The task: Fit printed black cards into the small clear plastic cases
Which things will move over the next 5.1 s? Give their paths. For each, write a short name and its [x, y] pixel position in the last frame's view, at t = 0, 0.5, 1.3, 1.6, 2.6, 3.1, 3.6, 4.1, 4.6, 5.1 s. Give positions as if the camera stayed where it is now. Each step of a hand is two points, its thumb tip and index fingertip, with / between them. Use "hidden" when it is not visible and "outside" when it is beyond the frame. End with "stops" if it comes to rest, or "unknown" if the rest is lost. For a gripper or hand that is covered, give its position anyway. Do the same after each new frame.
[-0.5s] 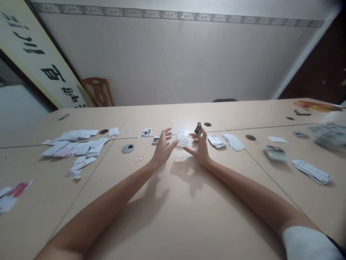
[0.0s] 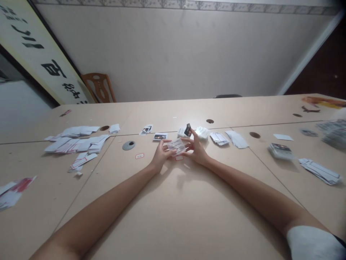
small clear plastic case: [177, 147] [177, 147] [179, 150] [179, 150] [180, 151] [184, 146] [182, 147] [182, 149] [181, 152] [179, 151]
left hand: [178, 148]/[171, 142] [175, 146]/[169, 145] [178, 149]/[182, 147] [177, 152]/[182, 148] [175, 146]/[175, 145] [165, 142]/[164, 143] [170, 143]/[169, 143] [181, 153]/[180, 149] [179, 153]/[177, 152] [179, 152]/[177, 150]
right hand: [181, 153]/[189, 128] [184, 147]/[191, 130] [182, 144]/[189, 134] [181, 146]/[188, 135] [184, 144]/[189, 131] [189, 138]/[190, 132] [188, 138]/[187, 133] [186, 141]/[188, 133] [182, 149]/[188, 137] [183, 150]/[189, 134]

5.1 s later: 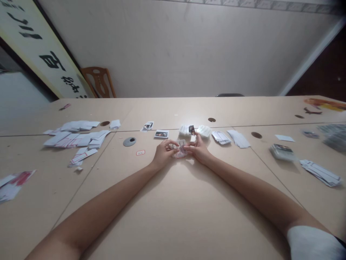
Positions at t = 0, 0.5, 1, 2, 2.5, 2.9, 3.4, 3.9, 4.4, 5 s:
printed black card: [191, 129] [193, 129] [196, 131] [185, 147] [185, 144] [184, 145] [183, 145] [183, 145] [185, 141] [182, 147]
left hand: [180, 149]/[179, 147] [180, 149]/[179, 145] [178, 147]/[174, 139] [185, 149]/[179, 152] [183, 148]/[177, 151] [182, 148]/[177, 151] [180, 145]/[176, 150] [181, 147]/[177, 150] [180, 150]/[179, 139] [180, 147]/[178, 142]
right hand: [184, 147]/[191, 132] [185, 146]/[193, 132] [195, 136]/[195, 134] [185, 147]/[186, 150] [188, 139]/[192, 142] [189, 141]/[188, 140] [184, 144]/[185, 139] [184, 144]/[187, 143] [188, 140]/[192, 141] [183, 146]/[184, 147]

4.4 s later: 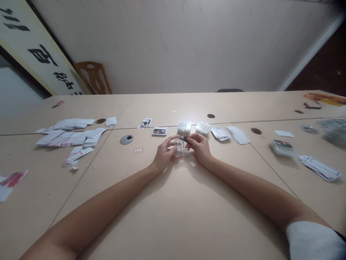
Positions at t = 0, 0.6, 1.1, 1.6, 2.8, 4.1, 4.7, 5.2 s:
left hand: [179, 147]/[177, 136] [178, 145]/[177, 140] [178, 141]/[178, 141] [179, 143]/[177, 141] [177, 140]/[176, 141] [179, 142]/[176, 143] [180, 142]/[175, 144] [181, 145]/[176, 143]
right hand: [187, 137]/[191, 138] [182, 143]/[183, 144] stops

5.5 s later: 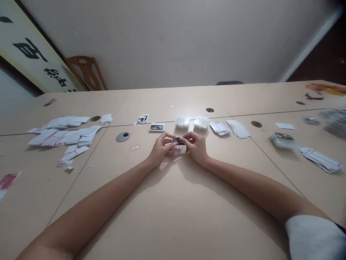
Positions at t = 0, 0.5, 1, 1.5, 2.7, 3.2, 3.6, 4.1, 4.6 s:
left hand: [179, 143]/[174, 139] [178, 140]/[173, 139] [176, 137]/[174, 138] stops

